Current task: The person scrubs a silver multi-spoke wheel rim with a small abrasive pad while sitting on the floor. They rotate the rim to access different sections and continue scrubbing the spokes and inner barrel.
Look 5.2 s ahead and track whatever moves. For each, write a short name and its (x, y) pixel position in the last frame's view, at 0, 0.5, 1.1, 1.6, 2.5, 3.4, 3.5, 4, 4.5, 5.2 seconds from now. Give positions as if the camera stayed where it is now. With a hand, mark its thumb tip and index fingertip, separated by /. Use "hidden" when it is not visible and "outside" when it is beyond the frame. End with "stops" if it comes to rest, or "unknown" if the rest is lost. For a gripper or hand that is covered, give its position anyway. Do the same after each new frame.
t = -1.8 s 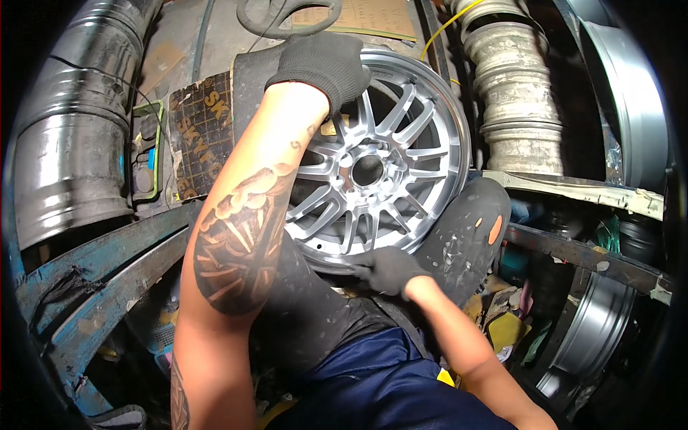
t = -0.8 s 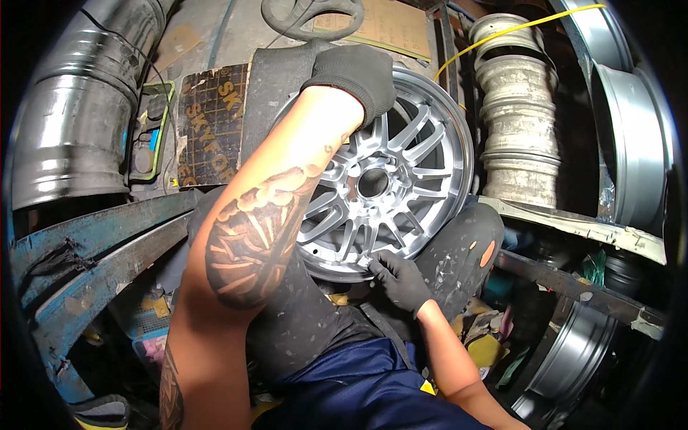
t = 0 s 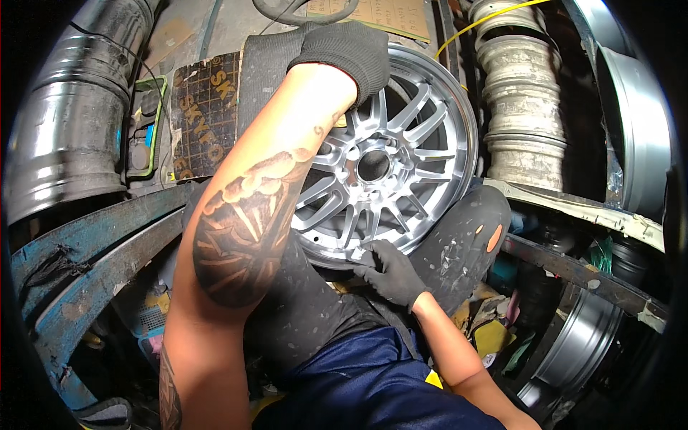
thin metal scraper blade: hidden (362, 256) (362, 259) (346, 260) (342, 259) (359, 260) (348, 260) (329, 256) (342, 260) (342, 260)
left hand: (373, 60)/(366, 46) (371, 59)/(367, 52) (372, 61)/(369, 56) (372, 59)/(369, 53) (377, 62)/(378, 45) (379, 61)/(380, 45) stops
right hand: (360, 263)/(365, 252) (365, 265)/(361, 259) (366, 268)/(364, 257) (355, 265)/(355, 259) (354, 268)/(351, 257) (356, 266)/(353, 257) (349, 267)/(351, 261) (342, 266)/(340, 260) (353, 268)/(346, 258) (354, 272)/(350, 260)

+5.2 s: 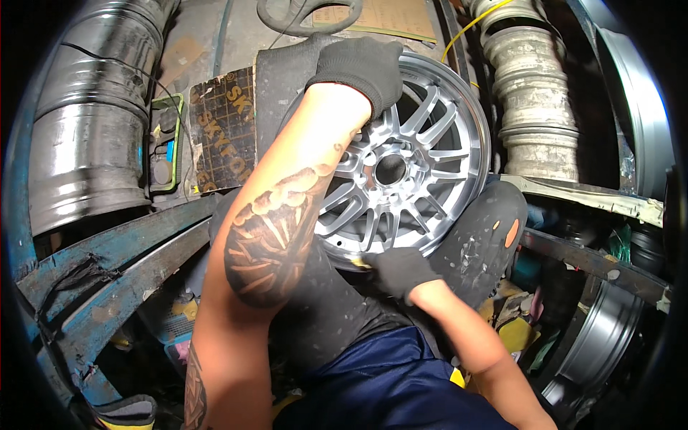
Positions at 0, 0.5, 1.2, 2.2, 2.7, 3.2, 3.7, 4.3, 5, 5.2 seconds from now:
thin metal scraper blade: (362, 263) (370, 264) (381, 265) (350, 259) hidden hidden hidden hidden hidden (395, 287)
right hand: (374, 274)/(370, 263) (392, 274)/(387, 263) (386, 270)/(384, 259) (355, 264)/(359, 266) (373, 263)/(375, 262) (361, 266)/(370, 268) (374, 263)/(379, 263) (354, 272)/(364, 267) (403, 275)/(395, 259) (403, 288)/(395, 279)

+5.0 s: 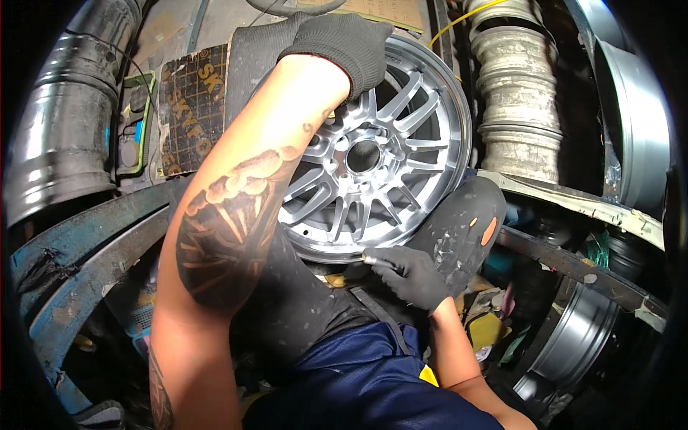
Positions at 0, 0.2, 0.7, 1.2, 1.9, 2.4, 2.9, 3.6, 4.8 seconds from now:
small whitish abrasive pad: (371, 258) (378, 255) (349, 249) (352, 249) (346, 252) (353, 251) (357, 247) (361, 246) hidden
thin metal scraper blade: hidden (367, 280) (351, 280) (349, 276) (362, 253) (365, 250) hidden hidden hidden
left hand: (369, 49)/(379, 30) (371, 50)/(381, 32) (369, 51)/(379, 34) (368, 50)/(378, 33) (371, 53)/(379, 37) (375, 52)/(382, 37) (382, 39)/(373, 41) (378, 52)/(379, 43) (374, 52)/(382, 36)
right hand: (376, 268)/(368, 251) (376, 281)/(367, 271) (360, 281)/(354, 278) (359, 278)/(355, 275) (346, 259)/(350, 261) (358, 261)/(356, 260) (363, 264)/(358, 253) (355, 266)/(354, 251) (333, 265)/(337, 251)

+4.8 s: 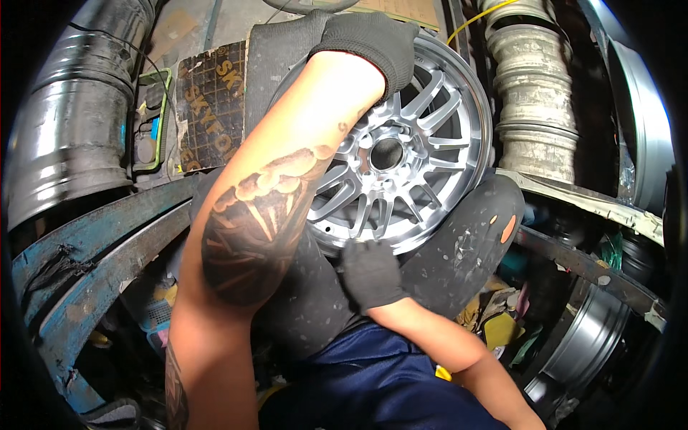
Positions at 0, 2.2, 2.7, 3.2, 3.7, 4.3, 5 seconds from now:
small whitish abrasive pad: hidden hidden (346, 260) (398, 241) (400, 239) (412, 231) (364, 293)
left hand: (392, 50)/(399, 34) (387, 57)/(396, 26) (386, 59)/(396, 26) (385, 58)/(398, 24) (386, 57)/(398, 29) (389, 51)/(390, 25) (344, 54)/(342, 18)
right hand: (352, 262)/(355, 248) (359, 278)/(359, 268) (350, 292)/(353, 286) (389, 275)/(392, 261) (389, 270)/(394, 257) (404, 263)/(407, 251) (364, 325)/(366, 320)

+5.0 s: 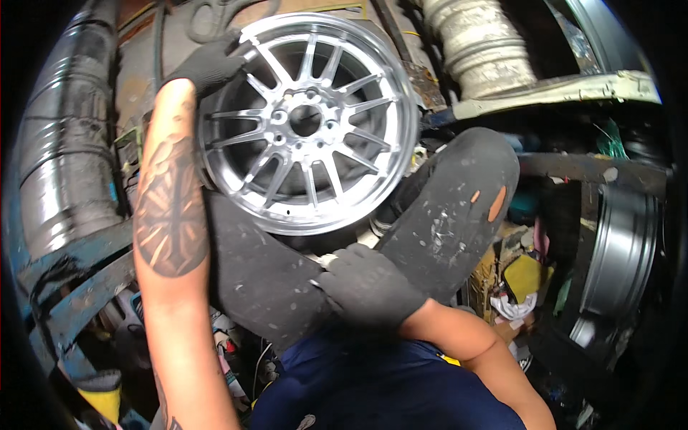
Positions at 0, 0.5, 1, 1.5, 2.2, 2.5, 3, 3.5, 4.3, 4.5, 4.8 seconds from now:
left hand: (246, 58)/(240, 31) (207, 118)/(204, 87) (236, 214)/(225, 188) (332, 240)/(326, 213) (365, 217)/(354, 212) (333, 225)/(326, 218) (302, 187)/(299, 187) (260, 169)/(246, 154) (206, 281)/(203, 288) (208, 283)/(207, 277) (173, 341)/(161, 318)
right hand: (333, 294)/(336, 289) (331, 96)/(340, 89) (304, 104)/(299, 103) (305, 112)/(301, 110) (303, 133)/(298, 135) (306, 143)/(298, 143) (302, 169)/(299, 158) (334, 119)/(324, 106) (326, 135)/(319, 120) (338, 135)/(329, 119) (303, 212)/(247, 176)

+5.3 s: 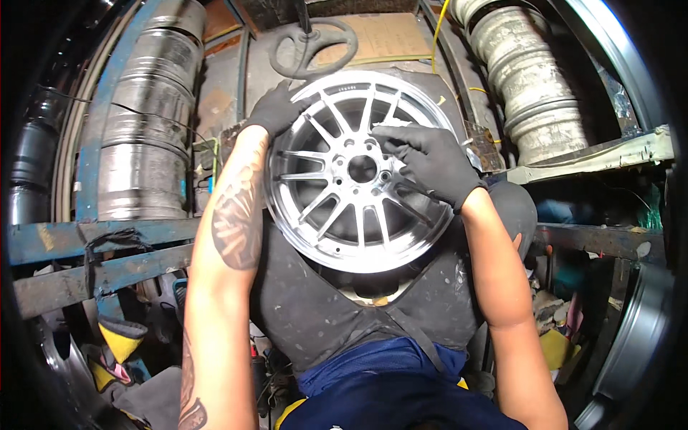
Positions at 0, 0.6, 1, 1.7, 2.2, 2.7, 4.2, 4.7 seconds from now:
silver multi-spoke wheel rim: (362, 169) (380, 189) stops
left hand: (310, 100)/(289, 81) (312, 113)/(307, 106) (314, 112)/(309, 106) stops
right hand: (391, 150)/(376, 133) (390, 292)/(377, 272) (381, 290)/(365, 272) (374, 283)/(376, 280) (360, 283)/(362, 279) (387, 285)/(390, 280) (366, 286)/(367, 280) (393, 279)/(394, 274)

